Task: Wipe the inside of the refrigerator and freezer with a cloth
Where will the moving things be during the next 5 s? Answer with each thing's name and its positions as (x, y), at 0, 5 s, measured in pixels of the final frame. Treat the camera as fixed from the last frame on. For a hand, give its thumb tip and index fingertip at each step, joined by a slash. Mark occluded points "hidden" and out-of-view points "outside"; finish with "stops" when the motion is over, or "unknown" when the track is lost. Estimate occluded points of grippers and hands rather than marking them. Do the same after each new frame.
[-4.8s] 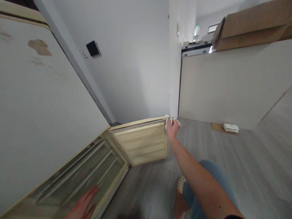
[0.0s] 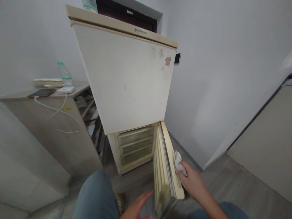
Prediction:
white cleaning cloth: (179, 163) (163, 159)
cream freezer door with ribbed lining: (167, 170) (133, 155)
right hand: (178, 171)/(176, 169) (170, 148)/(165, 152)

